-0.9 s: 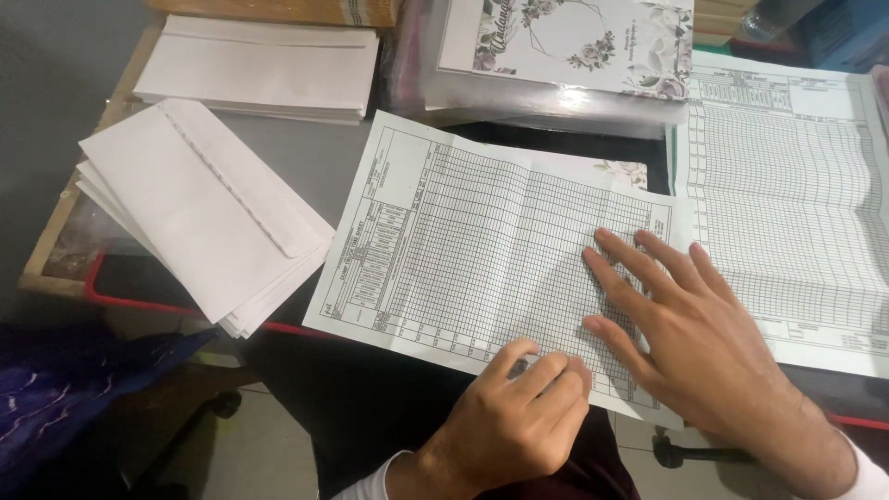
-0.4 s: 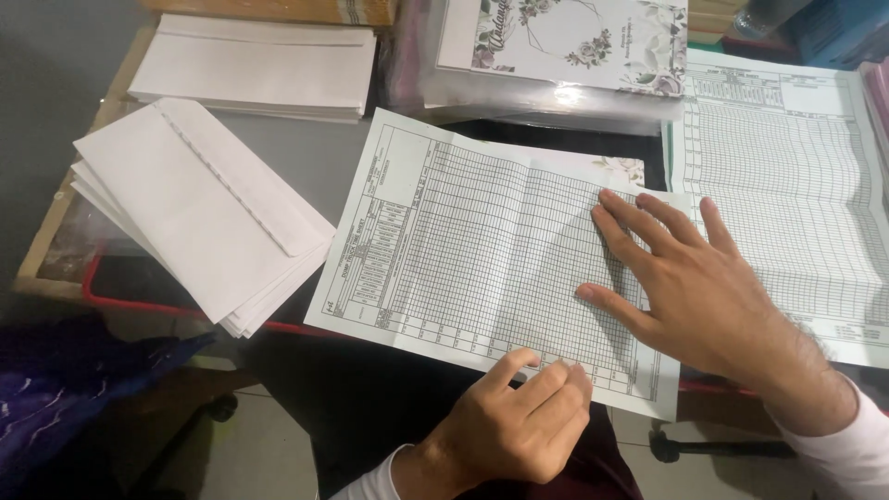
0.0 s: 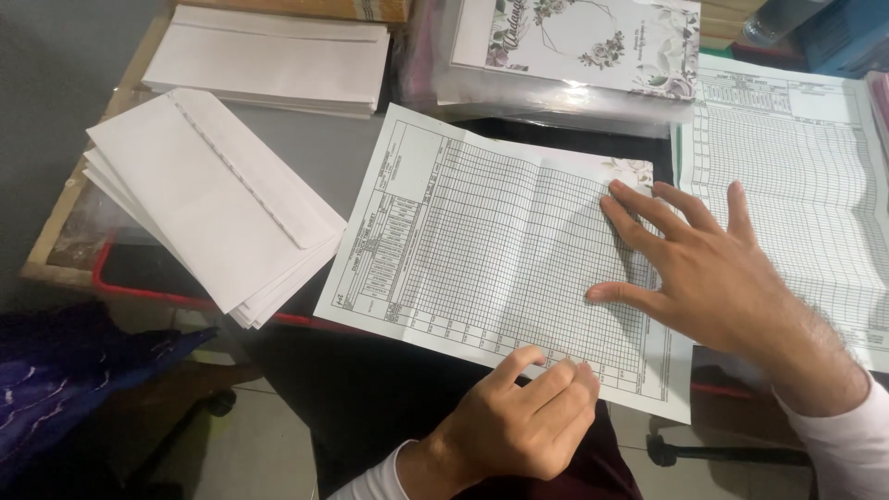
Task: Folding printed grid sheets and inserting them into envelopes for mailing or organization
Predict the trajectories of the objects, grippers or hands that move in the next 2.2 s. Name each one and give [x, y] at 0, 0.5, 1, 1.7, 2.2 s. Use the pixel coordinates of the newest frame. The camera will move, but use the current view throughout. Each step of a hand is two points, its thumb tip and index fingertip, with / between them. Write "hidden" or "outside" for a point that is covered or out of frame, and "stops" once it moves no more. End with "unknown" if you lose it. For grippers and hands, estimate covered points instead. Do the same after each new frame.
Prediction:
printed grid sheet: [517, 261] [526, 260] [529, 268] [578, 278] [576, 283]
left hand: [590, 364]/[575, 395] [601, 387]/[575, 392] [516, 346]/[529, 344] [525, 365]/[519, 337] [486, 343]/[492, 338]
right hand: [594, 299]/[603, 194] [603, 278]/[600, 191] [602, 283]/[596, 190] [556, 328]/[539, 266] [511, 313]/[478, 244]

